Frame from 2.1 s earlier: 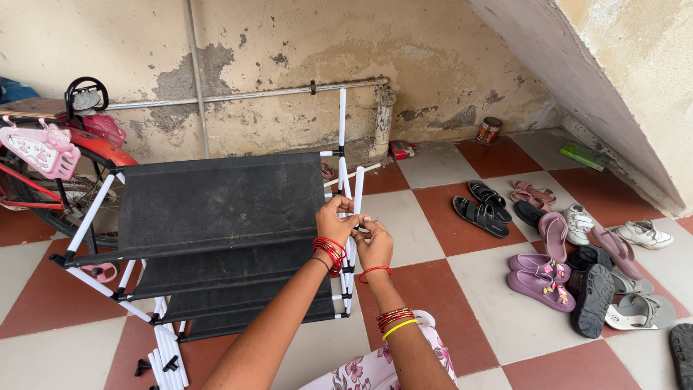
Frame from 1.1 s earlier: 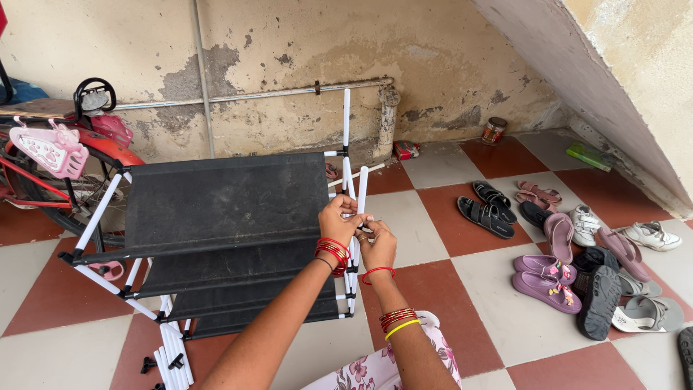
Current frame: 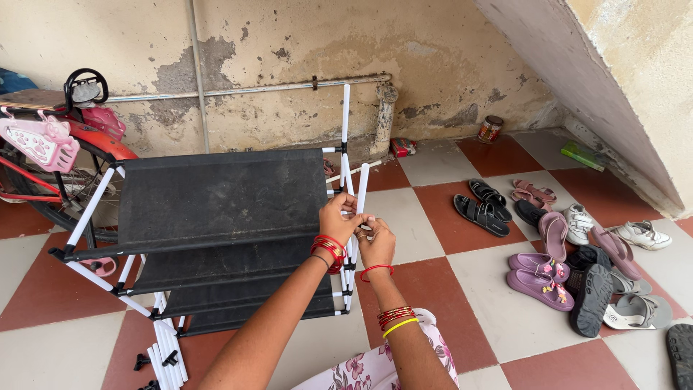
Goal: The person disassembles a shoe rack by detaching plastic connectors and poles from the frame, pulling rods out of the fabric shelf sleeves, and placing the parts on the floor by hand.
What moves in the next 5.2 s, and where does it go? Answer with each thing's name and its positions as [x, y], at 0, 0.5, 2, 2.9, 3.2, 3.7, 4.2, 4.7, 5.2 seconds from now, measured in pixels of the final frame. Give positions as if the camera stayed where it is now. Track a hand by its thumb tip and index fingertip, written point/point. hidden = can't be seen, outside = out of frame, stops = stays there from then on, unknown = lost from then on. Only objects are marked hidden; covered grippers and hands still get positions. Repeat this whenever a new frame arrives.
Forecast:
short white plastic pole: [363, 190] [362, 186] [160, 230] [127, 321] [150, 336] [164, 360] [171, 360] [165, 360] [156, 362]
left hand: [369, 214]/[358, 205] [359, 205]/[368, 197] [195, 265]/[189, 252] [162, 344]/[157, 342] [177, 358]/[171, 358] [184, 375]/[182, 381] [186, 375]/[180, 380] [191, 384]/[179, 379] [182, 336]/[188, 332]
right hand: [355, 228]/[362, 220] [354, 229]/[360, 219] [195, 269]/[194, 260] [182, 350]/[177, 342] [194, 357]/[192, 352] [204, 371]/[203, 367] [212, 373]/[211, 373] [207, 366]/[205, 366] [196, 322]/[193, 320]

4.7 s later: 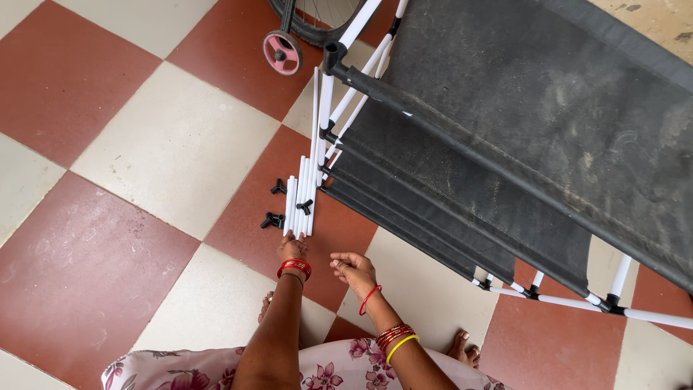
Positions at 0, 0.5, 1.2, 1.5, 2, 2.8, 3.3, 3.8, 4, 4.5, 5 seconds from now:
short white plastic pole: [289, 206] [295, 226] [295, 226] [295, 226] [295, 226] [295, 226] hidden hidden hidden hidden hidden
left hand: [300, 244]/[291, 228] [331, 218]/[339, 218] [521, 239]/[533, 237] [673, 261]/[689, 258] outside outside outside outside outside outside outside
right hand: [336, 261]/[332, 257] [371, 237]/[366, 229] [553, 261]/[560, 242] outside outside outside outside outside outside outside outside

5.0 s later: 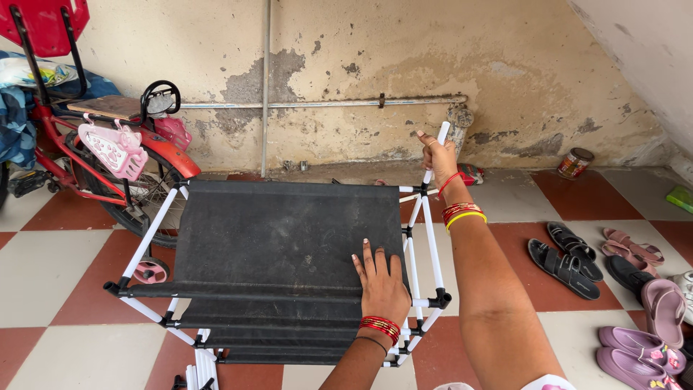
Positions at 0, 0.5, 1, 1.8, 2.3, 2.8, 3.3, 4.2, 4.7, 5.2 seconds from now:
right hand: [421, 134]/[432, 149] [403, 147]/[429, 145] [412, 153]/[428, 147] [423, 161]/[424, 155] [420, 166]/[434, 161] [418, 163]/[429, 155] [423, 162]/[428, 158] [427, 155]/[435, 156] [419, 149]/[436, 154] [429, 152]/[432, 150]

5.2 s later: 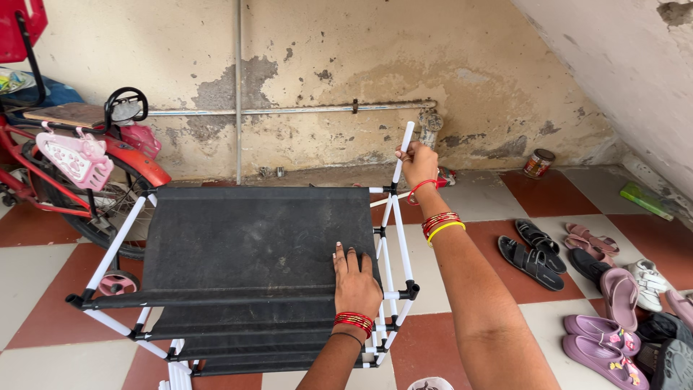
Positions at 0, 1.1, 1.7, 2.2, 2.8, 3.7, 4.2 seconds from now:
short white plastic pole: [403, 152] [402, 151] [373, 147] [305, 207] [202, 292] [153, 339] [160, 362]
left hand: [366, 275]/[362, 255] [365, 275]/[361, 255] [365, 267]/[365, 241] [302, 262]/[286, 236] [230, 319]/[222, 300] [165, 370]/[163, 363] outside
right hand: [399, 153]/[401, 151] [402, 153]/[399, 146] [368, 146]/[374, 138] [303, 202]/[307, 188] [206, 282]/[204, 265] [171, 384]/[166, 350] outside/[193, 379]

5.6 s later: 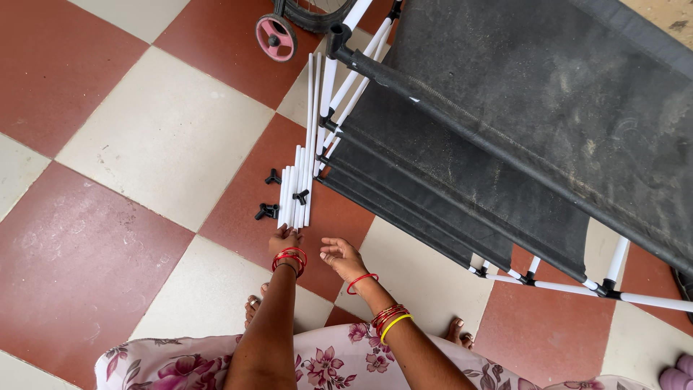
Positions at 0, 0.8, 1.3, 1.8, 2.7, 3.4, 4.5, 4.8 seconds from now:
short white plastic pole: [284, 199] [273, 223] stops
shoe rack with black fabric shelves: [514, 143] [514, 143] [514, 143] [543, 171] [558, 179] [563, 177] [554, 178] [553, 175]
left hand: [293, 231]/[286, 226] [335, 181]/[341, 173] [467, 205]/[497, 152] [482, 229]/[524, 173] [348, 75]/[333, 68] [341, 75]/[338, 73] [334, 69]/[350, 93] [331, 70]/[348, 93]
right hand: [322, 254]/[323, 241] [383, 211]/[384, 192] [542, 199]/[528, 187] [565, 188]/[537, 196] [598, 206]/[566, 211] [601, 196]/[577, 216] [356, 139]/[371, 109] [357, 132]/[371, 111]

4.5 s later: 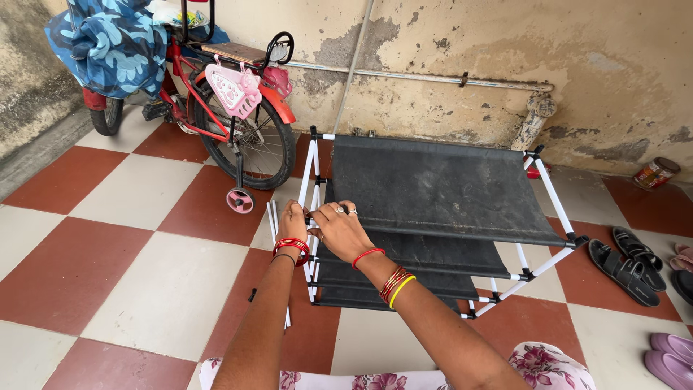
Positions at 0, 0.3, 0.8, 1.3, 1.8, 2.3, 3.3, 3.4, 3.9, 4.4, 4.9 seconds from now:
shoe rack with black fabric shelves: [422, 222] [422, 221] [423, 222] [424, 222] [417, 226] [424, 227] [433, 250] [431, 250] [421, 245] [413, 243] [409, 238]
left hand: [293, 204]/[305, 214] [292, 205]/[304, 214] [291, 207]/[304, 216] [289, 205]/[300, 218] [257, 205]/[271, 217] [288, 206]/[302, 220] [450, 224]/[449, 214] [471, 232]/[472, 221] [510, 259]/[513, 244] [517, 265]/[521, 249] [543, 262]/[540, 251]
right hand: [311, 232]/[315, 216] [311, 229]/[315, 217] [310, 228]/[316, 218] [309, 228]/[320, 220] [312, 218]/[330, 214] [316, 221]/[330, 213] [470, 208]/[476, 200] [512, 207]/[519, 202] [575, 234]/[575, 231] [552, 215]/[559, 227] [549, 216]/[539, 227]

